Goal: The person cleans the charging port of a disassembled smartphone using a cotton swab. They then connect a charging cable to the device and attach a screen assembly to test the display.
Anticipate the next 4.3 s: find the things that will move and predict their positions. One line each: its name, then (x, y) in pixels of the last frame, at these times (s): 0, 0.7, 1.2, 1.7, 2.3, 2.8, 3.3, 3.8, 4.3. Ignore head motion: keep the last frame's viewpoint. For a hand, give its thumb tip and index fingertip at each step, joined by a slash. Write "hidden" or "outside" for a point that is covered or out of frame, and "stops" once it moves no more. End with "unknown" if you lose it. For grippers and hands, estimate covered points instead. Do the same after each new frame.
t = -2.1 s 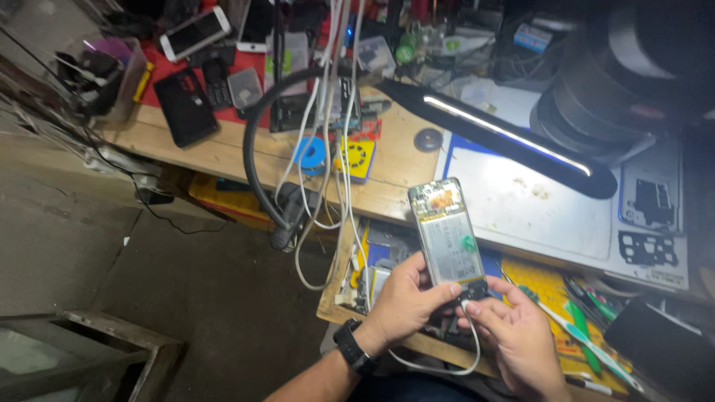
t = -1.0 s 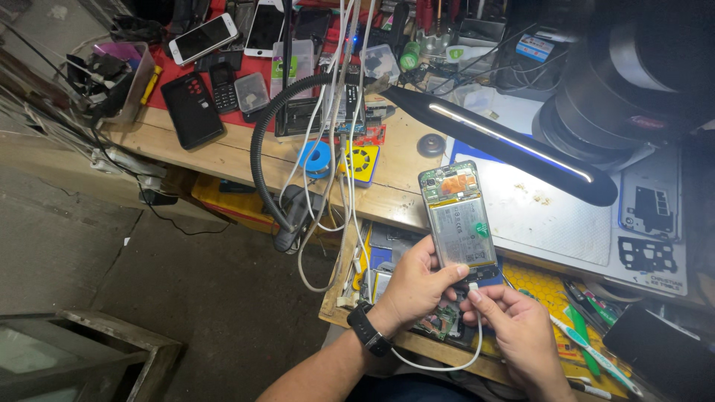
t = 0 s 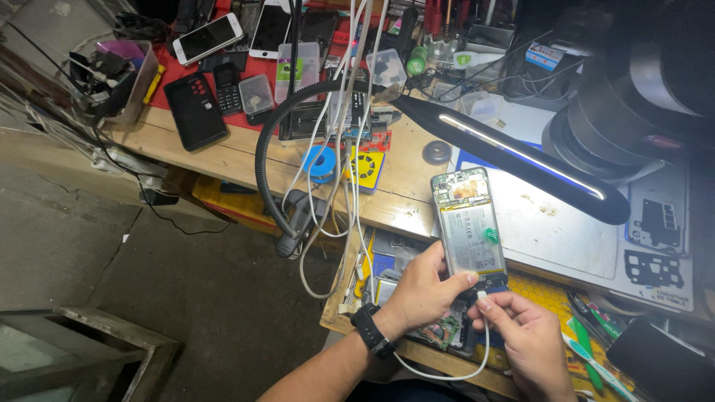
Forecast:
white charging cable: (479, 369) (482, 369) (487, 370) (487, 370) (440, 377) (484, 368) (490, 368) stops
left hand: (472, 276)/(470, 254) (476, 283)/(479, 264) (480, 286)/(480, 266) (476, 285)/(475, 267) (466, 279)/(471, 251) (472, 274)/(474, 255) (474, 276)/(475, 261) stops
right hand: (484, 305)/(476, 305) (492, 311)/(484, 309) (497, 310)/(489, 313) (495, 309)/(487, 308) (398, 312)/(419, 285) (493, 307)/(495, 304) stops

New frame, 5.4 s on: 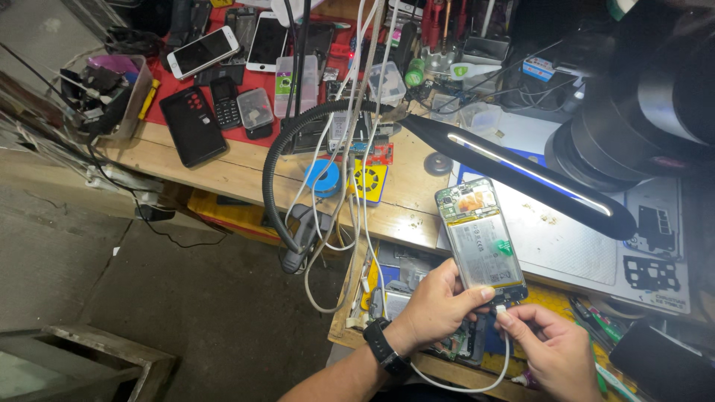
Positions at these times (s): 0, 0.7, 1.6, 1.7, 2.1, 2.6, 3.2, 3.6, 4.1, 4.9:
disassembled smartphone with exposed battery: (481, 240) (479, 241) (476, 244) (476, 244) (474, 244) (470, 245) stops

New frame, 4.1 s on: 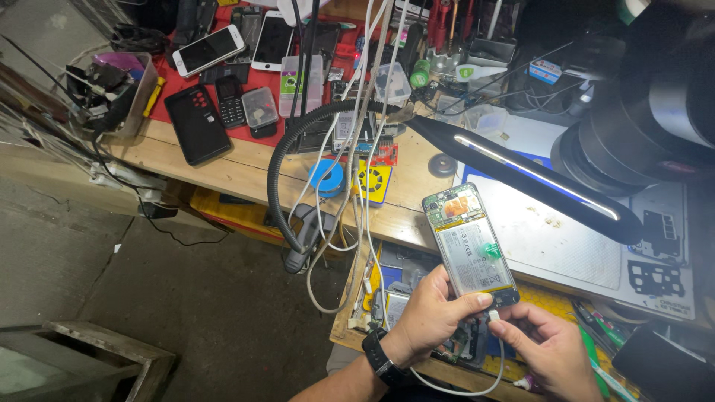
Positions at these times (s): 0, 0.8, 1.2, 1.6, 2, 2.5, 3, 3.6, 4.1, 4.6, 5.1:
right hand: (497, 326)/(498, 320) (501, 324)/(500, 323) (503, 325)/(503, 292) (504, 327)/(504, 297) (503, 329)/(502, 298) (502, 329)/(500, 304) (500, 327)/(500, 302) (505, 326)/(505, 305) (505, 329)/(505, 304) stops

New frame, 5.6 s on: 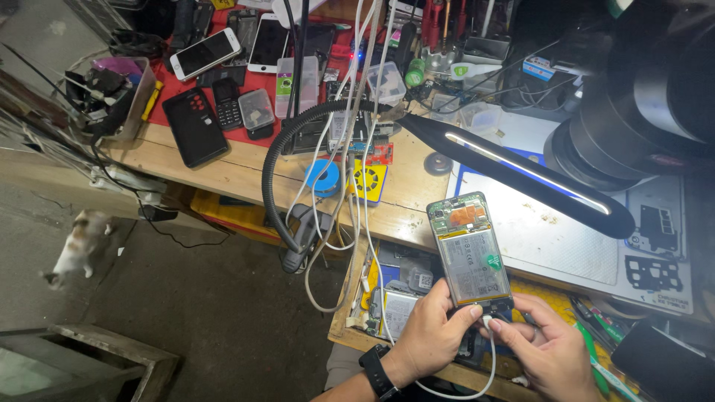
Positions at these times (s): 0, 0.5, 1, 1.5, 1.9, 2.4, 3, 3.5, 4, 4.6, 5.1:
disassembled smartphone with exposed battery: (469, 254) (463, 256) (472, 267) (471, 267) (470, 268) (470, 270) (470, 270) (458, 264) (451, 262) (448, 262) (465, 266)
white charging cable: (487, 387) (482, 394) outside outside outside (489, 394) outside outside outside outside outside
black screen assembly with flex cable: (665, 363) (665, 363) (665, 363) (665, 363) (665, 363) (665, 363) (665, 363) (665, 363) (696, 379) (690, 380) (685, 397)
left hand: (475, 307)/(477, 292) (471, 309)/(472, 296) (475, 321)/(478, 307) (473, 320)/(473, 309) (473, 319)/(472, 310) (472, 319)/(471, 312) (472, 318)/(471, 311) (464, 320)/(465, 308) (456, 318)/(459, 307) (454, 318)/(455, 308) (468, 320)/(471, 311)
right hand: (500, 327)/(500, 299) (528, 334)/(535, 298) (550, 347)/(555, 316) (546, 351)/(549, 329) (536, 352)/(541, 349) (530, 348)/(535, 346) (530, 347)/(535, 345) (530, 362)/(537, 361) outside outside outside/(681, 399)

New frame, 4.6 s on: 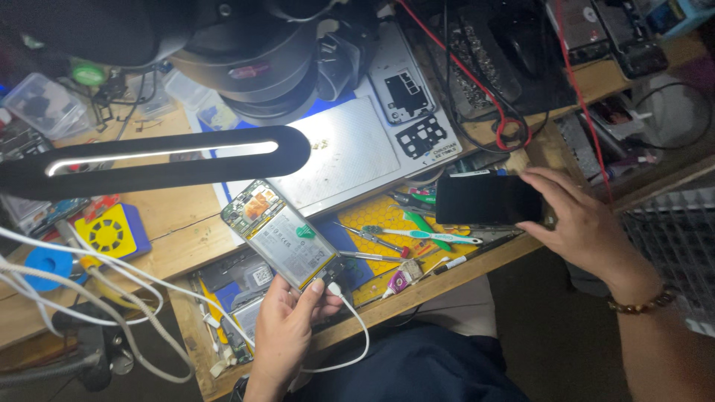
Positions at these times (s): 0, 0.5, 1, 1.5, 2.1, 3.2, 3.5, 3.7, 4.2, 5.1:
disassembled smartphone with exposed battery: (280, 237) (296, 230) stops
white charging cable: (364, 353) (374, 344) (378, 331) (377, 329) stops
black screen assembly with flex cable: (489, 200) (492, 215) (349, 230) (354, 254) (364, 245) (358, 257) (358, 258) (356, 258) (348, 268) (347, 276)
left hand: (316, 283)/(317, 269) (327, 276)/(329, 263) (333, 268)/(332, 259) stops
right hand: (518, 229)/(525, 175) (514, 258)/(495, 214) (384, 271)/(384, 222) (384, 293)/(386, 245) (389, 272)/(388, 228) (277, 229)/(264, 214) (289, 224)/(268, 215) (302, 225)/(261, 221) (279, 219)/(264, 212) (271, 219)/(261, 216)

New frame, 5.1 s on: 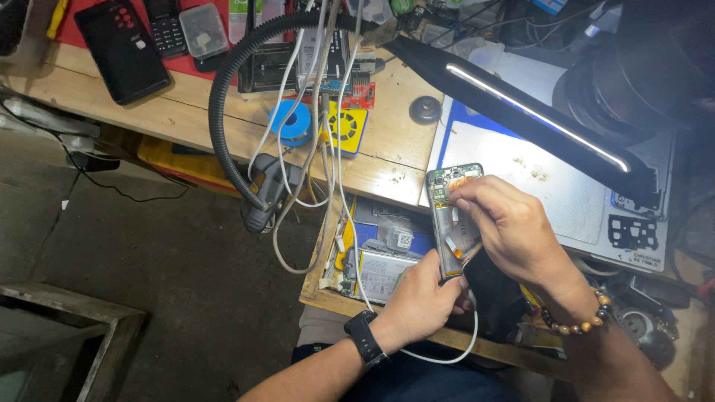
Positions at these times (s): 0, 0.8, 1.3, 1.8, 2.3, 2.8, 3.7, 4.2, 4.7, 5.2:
white charging cable: (468, 352) (468, 351) (469, 352) (469, 350) (470, 351) (469, 352) (468, 355) (456, 359) stops
black screen assembly with flex cable: (495, 297) (494, 296) (495, 298) (495, 299) (496, 299) (496, 313) (500, 291) (492, 289) stops
right hand: (462, 205)/(456, 196) (459, 208)/(452, 192) (462, 202)/(460, 190) (456, 204)/(458, 194) (456, 209)/(455, 196) (448, 244)/(453, 197) (504, 213)/(497, 187) (559, 283)/(563, 258) (493, 340)/(543, 291) (526, 322)/(537, 297)

